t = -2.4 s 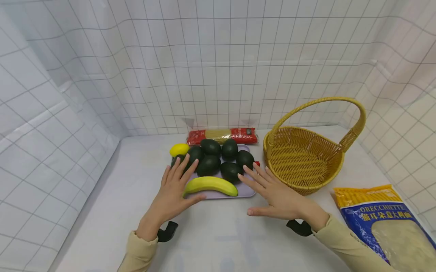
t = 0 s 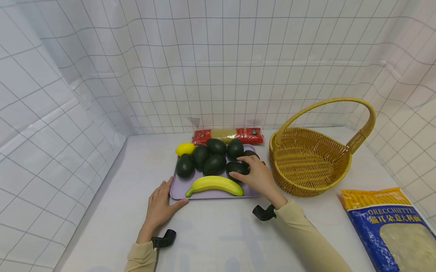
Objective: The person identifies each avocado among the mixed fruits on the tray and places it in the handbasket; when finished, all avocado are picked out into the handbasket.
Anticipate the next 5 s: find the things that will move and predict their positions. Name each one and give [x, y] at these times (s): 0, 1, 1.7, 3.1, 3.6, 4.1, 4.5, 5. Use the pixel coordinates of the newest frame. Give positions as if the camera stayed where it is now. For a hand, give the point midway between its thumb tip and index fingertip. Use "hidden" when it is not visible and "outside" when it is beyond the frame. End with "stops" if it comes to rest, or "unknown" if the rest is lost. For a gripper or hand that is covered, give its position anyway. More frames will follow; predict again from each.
dark green avocado: [237, 171] [236, 170] [235, 171] [242, 164] [266, 157] [301, 142] [319, 134] [312, 133]
right hand: [227, 166] [223, 169] [222, 169] [233, 165] [262, 156] [299, 140] [316, 128] [308, 126]

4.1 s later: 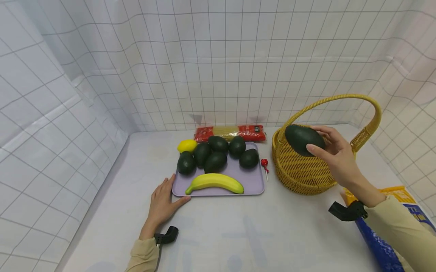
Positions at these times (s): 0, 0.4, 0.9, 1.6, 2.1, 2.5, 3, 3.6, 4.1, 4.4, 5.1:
dark green avocado: [305, 141] [323, 132] [315, 131] [303, 137] [296, 143] stops
right hand: [302, 138] [320, 126] [311, 124] [298, 130] [289, 137] [291, 137] [291, 136] [293, 137] [296, 137] [301, 133] [310, 137]

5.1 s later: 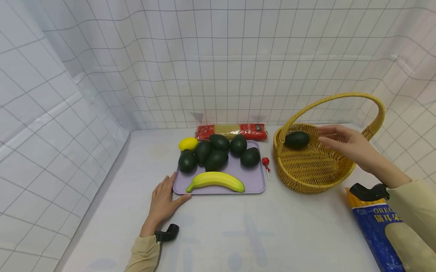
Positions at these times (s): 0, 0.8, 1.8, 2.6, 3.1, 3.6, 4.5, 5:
dark green avocado: [250, 157] [250, 157] [250, 157] [250, 157] [250, 157] [249, 157] [248, 164] [249, 167]
right hand: [312, 136] [295, 145] [240, 145] [232, 145] [234, 148] [235, 151] [234, 162] [234, 168]

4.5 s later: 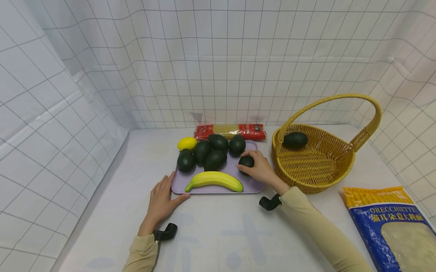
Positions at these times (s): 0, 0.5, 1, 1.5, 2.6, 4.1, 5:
dark green avocado: [247, 164] [247, 167] [249, 170] [251, 167] [295, 149] [296, 142] [288, 150]
right hand: [233, 161] [233, 168] [236, 171] [238, 167] [293, 148] [296, 135] [287, 148]

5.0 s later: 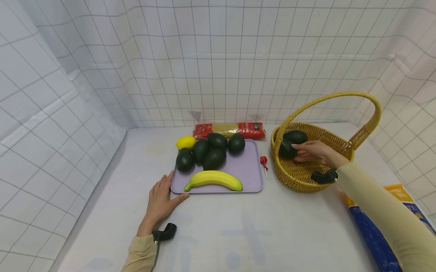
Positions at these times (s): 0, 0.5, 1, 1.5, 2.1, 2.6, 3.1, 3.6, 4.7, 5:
right hand: [287, 147] [289, 147] [296, 143] [295, 143] [269, 145] [244, 142] [227, 138] [220, 141] [222, 145] [223, 148]

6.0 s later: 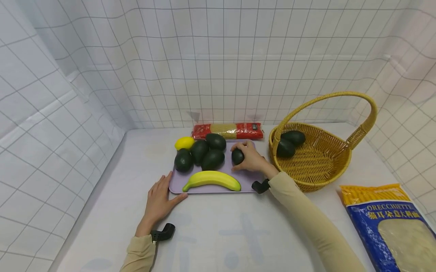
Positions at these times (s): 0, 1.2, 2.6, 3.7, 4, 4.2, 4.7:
dark green avocado: [238, 156] [241, 152] [286, 141] [303, 149] [300, 151] [298, 156] [296, 165]
right hand: [225, 160] [226, 153] [283, 139] [298, 145] [297, 147] [295, 150] [292, 156]

